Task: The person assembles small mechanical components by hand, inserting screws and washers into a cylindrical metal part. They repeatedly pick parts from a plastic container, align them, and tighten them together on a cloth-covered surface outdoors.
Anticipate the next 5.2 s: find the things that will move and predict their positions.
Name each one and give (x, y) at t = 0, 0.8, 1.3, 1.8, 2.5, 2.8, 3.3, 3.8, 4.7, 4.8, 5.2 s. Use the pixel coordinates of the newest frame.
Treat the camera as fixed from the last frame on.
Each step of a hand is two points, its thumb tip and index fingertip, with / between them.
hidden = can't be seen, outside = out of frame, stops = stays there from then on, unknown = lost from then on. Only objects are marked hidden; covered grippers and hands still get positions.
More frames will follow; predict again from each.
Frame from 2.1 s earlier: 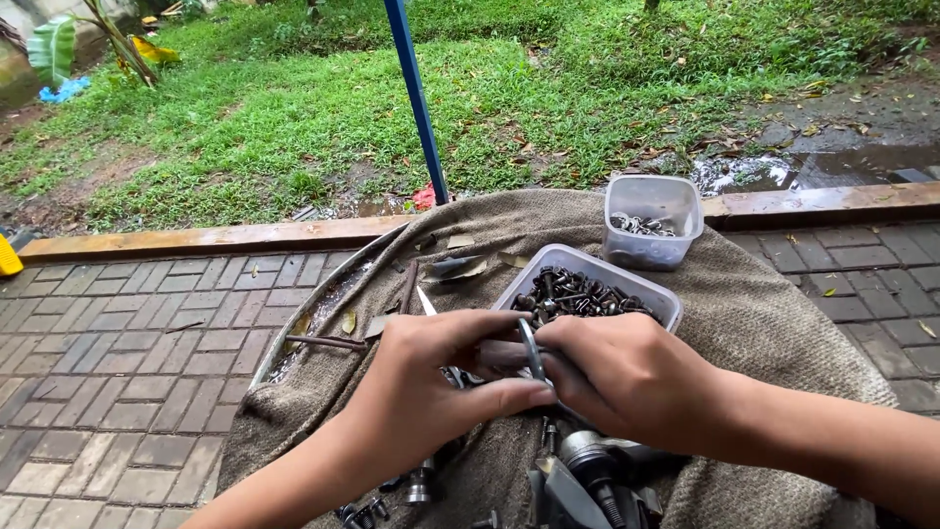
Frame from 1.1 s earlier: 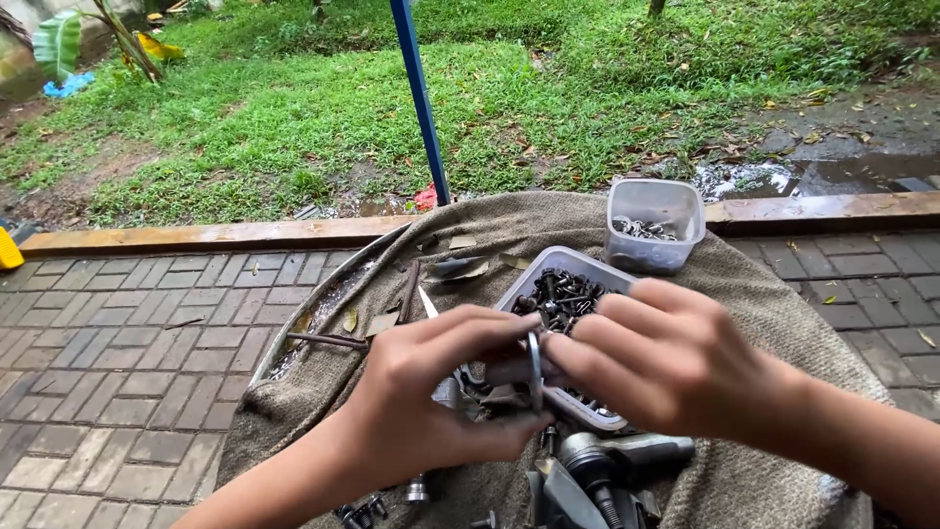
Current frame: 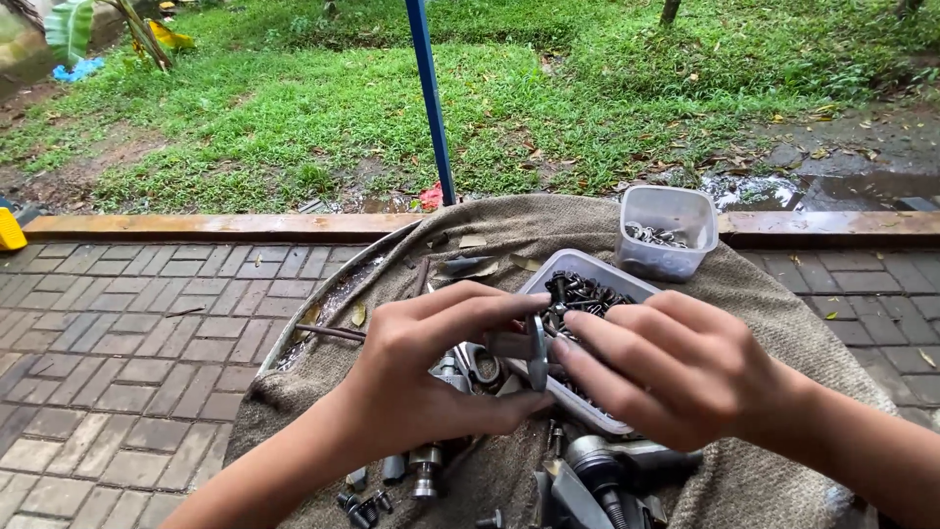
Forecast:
large metal washer: (538, 351) (538, 371) (531, 369) (535, 350) (549, 394) (537, 369) (544, 375) (556, 355) (549, 353) (545, 348) (586, 378)
rolled sandpaper: (517, 347) (594, 372) (561, 367) (530, 353) (589, 406) (563, 378) (531, 375) (528, 366) (561, 350) (574, 384) hidden
left hand: (547, 392)/(542, 304) (528, 407)/(539, 335) (521, 405)/(531, 324) (548, 396)/(546, 314) (540, 419)/(548, 347) (551, 427)/(535, 314) (556, 416)/(541, 329) (519, 380)/(568, 359) (555, 402)/(563, 319) (561, 399)/(554, 308) (546, 422)/(595, 398)
right hand: (591, 387)/(561, 352) (579, 391)/(561, 373) (582, 377)/(546, 365) (559, 386)/(547, 363) (590, 384)/(552, 379) (586, 403)/(581, 363) (601, 402)/(567, 370) (583, 372)/(575, 392) (562, 400)/(547, 350) (580, 378)/(557, 341) (607, 380)/(548, 378)

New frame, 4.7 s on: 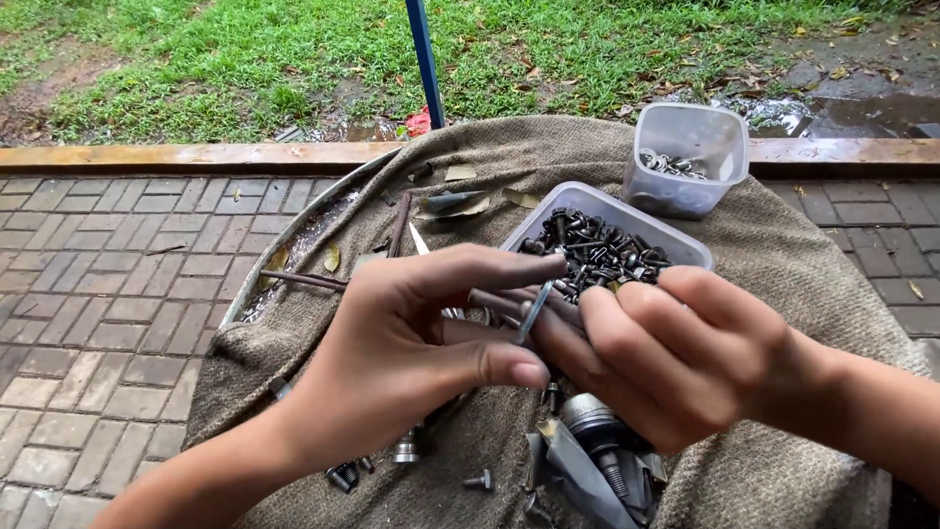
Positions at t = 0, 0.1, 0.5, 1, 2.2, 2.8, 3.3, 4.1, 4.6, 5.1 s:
large metal washer: (535, 313) (530, 306) (580, 350) (503, 264) (504, 309) (607, 194) (574, 267) (544, 286) (541, 278) (529, 265)
rolled sandpaper: (549, 309) (564, 353) hidden hidden hidden (609, 236) (609, 309) (558, 361) (569, 344) (697, 143)
left hand: (540, 373)/(553, 271) (547, 367)/(541, 257) (525, 417)/(590, 381) (504, 332)/(509, 213) (532, 380)/(527, 264) (496, 261)/(568, 224) (501, 257)/(600, 240) (494, 265)/(596, 241) (552, 293)/(589, 227) (493, 246)/(578, 212)
right hand: (549, 370)/(532, 307) (572, 346)/(545, 297) (606, 350)/(533, 342) (602, 364)/(538, 286) (595, 369)/(534, 316) (632, 221)/(644, 209) (599, 303)/(606, 269) (561, 337)/(571, 313) (598, 327)/(591, 298) (699, 177)/(703, 142)

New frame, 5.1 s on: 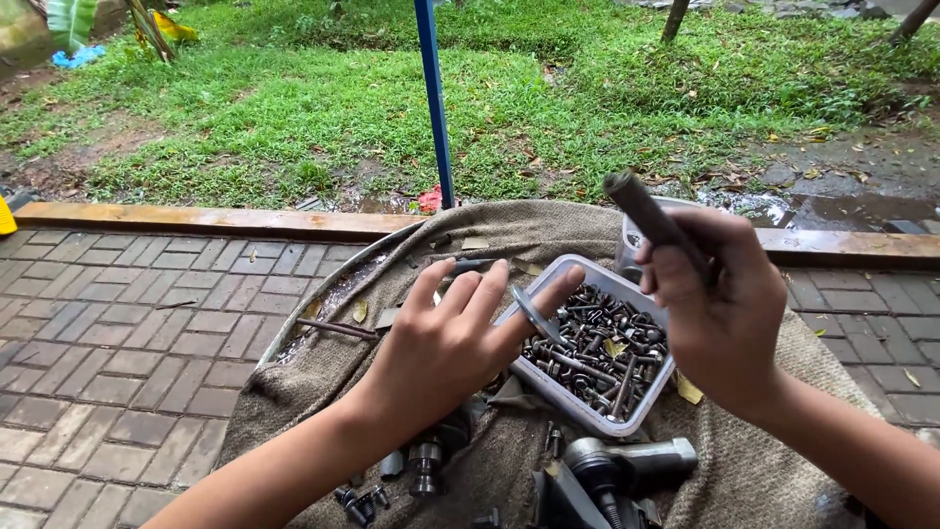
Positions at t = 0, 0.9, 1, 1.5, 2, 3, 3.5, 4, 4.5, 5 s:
large metal washer: (535, 314) (534, 325) (535, 326) (546, 359) (543, 339) (553, 424) (582, 440) (571, 402) (579, 409) (558, 390)
rolled sandpaper: (658, 229) (616, 286) (611, 310) (620, 319) (640, 367) (628, 504) (644, 483) (601, 388) (597, 432) (669, 314)
left hand: (506, 299)/(572, 274) (512, 308)/(574, 287) (516, 318)/(559, 295) (553, 354)/(576, 327) (551, 355)/(536, 340) (571, 458)/(531, 418) (565, 449)/(557, 463) (550, 391)/(532, 430) (555, 406)/(541, 438) (536, 406)/(540, 427)
right hand: (661, 254)/(662, 229) (623, 314)/(613, 279) (611, 351)/(603, 307) (668, 359)/(627, 319) (675, 293)/(673, 275) (638, 464)/(656, 464) (632, 410)/(649, 427) (616, 324)/(592, 296) (608, 353)/(596, 327) (629, 306)/(618, 298)

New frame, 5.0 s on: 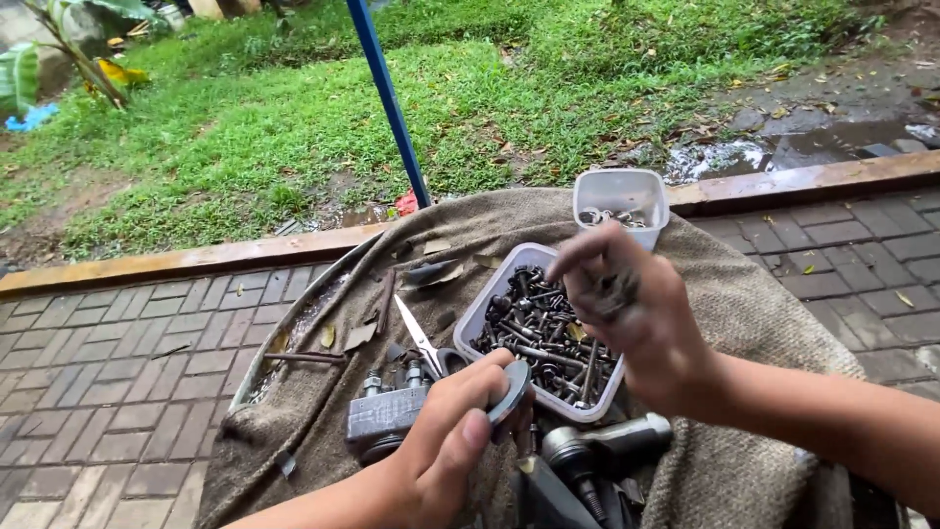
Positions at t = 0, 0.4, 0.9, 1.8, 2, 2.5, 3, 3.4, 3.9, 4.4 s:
large metal washer: (508, 392) (458, 306) (481, 327) (486, 319) (494, 322) (496, 325) (490, 320) (495, 329) (498, 328) (504, 353)
rolled sandpaper: (613, 294) (545, 278) (536, 308) (505, 317) (503, 346) (500, 363) (504, 332) (499, 366) (500, 361) (511, 309)
left hand: (477, 417)/(501, 430) (439, 306)/(497, 353) (474, 357)/(504, 374) (486, 331)/(494, 359) (488, 345)/(496, 372) (489, 337)/(477, 373) (487, 335)/(489, 370) (489, 348)/(475, 379) (494, 342)/(493, 373) (505, 347)/(490, 382)
right hand: (574, 292)/(559, 287) (535, 300)/(530, 278) (548, 317)/(548, 314) (514, 327)/(546, 346) (508, 358)/(536, 360) (492, 375)/(526, 375) (497, 344)/(543, 349) (491, 377)/(539, 374) (502, 363)/(523, 369) (518, 299)/(552, 340)

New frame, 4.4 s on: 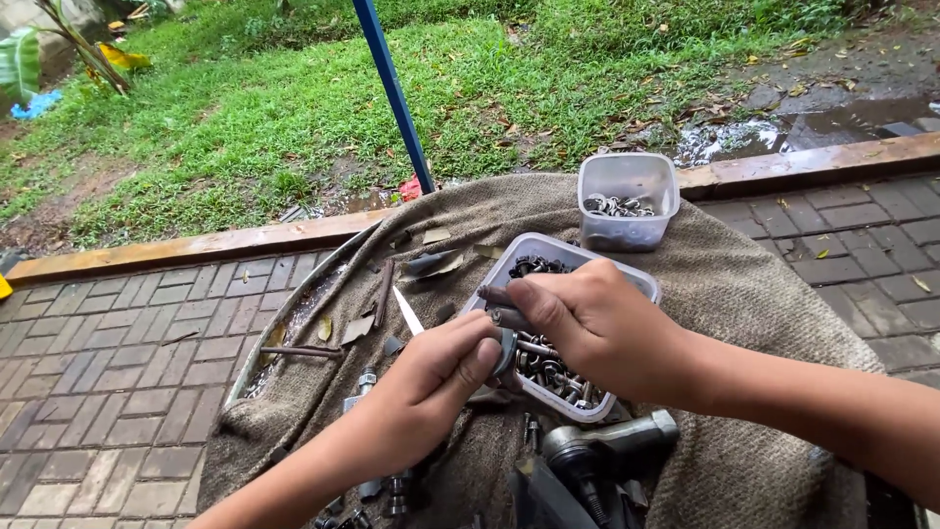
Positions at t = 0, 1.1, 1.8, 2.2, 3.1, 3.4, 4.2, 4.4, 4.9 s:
large metal washer: (499, 351) (487, 328) (484, 329) (487, 359) (490, 365) (486, 361) (503, 366) (495, 360) (445, 264)
rolled sandpaper: (508, 304) (520, 377) (499, 384) (533, 446) (520, 365) (526, 368) (565, 281) (547, 260) (528, 260)
left hand: (500, 346)/(485, 381) (479, 339)/(468, 375) (474, 344)/(508, 357) (485, 370)/(525, 370) (508, 380)/(500, 384) (502, 385)/(492, 381) (489, 374)/(511, 377) (496, 372)/(513, 383) (441, 279)/(456, 290)
right hand: (515, 293)/(551, 336) (510, 395)/(509, 288) (480, 396)/(492, 324) (538, 471)/(541, 391) (520, 347)/(535, 381) (523, 358)/(527, 379) (538, 237)/(546, 267) (528, 248)/(531, 254) (551, 255)/(547, 204)

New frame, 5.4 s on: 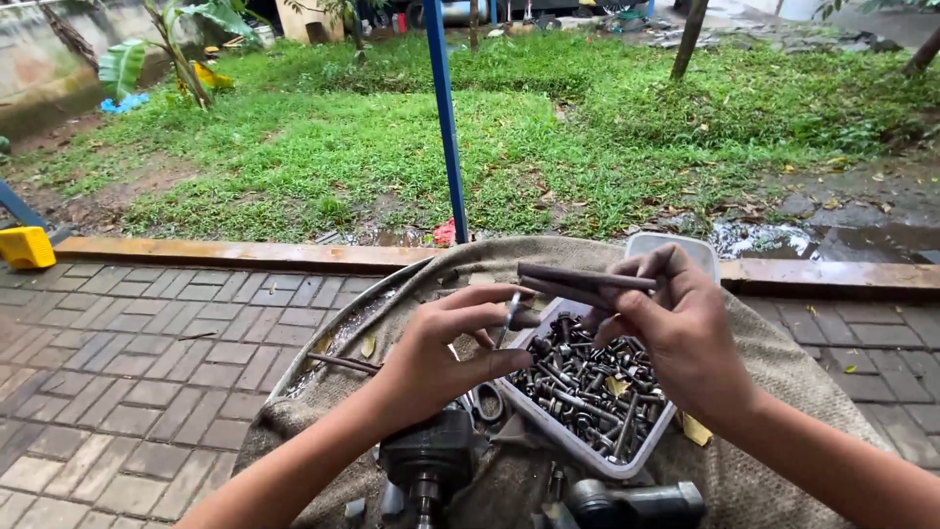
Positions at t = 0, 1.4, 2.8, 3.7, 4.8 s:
large metal washer: (508, 319) (519, 353) (515, 371) (510, 378) (494, 376)
rolled sandpaper: (585, 285) (552, 345) (544, 357) (547, 374) (541, 363)
left hand: (529, 362)/(520, 334) (521, 365)/(528, 358) (526, 381)/(532, 369) (528, 391)/(530, 389) (530, 401)/(480, 393)
right hand: (614, 289)/(634, 280) (549, 379)/(540, 312) (545, 387)/(535, 358) (532, 405)/(525, 383) (536, 389)/(535, 387)

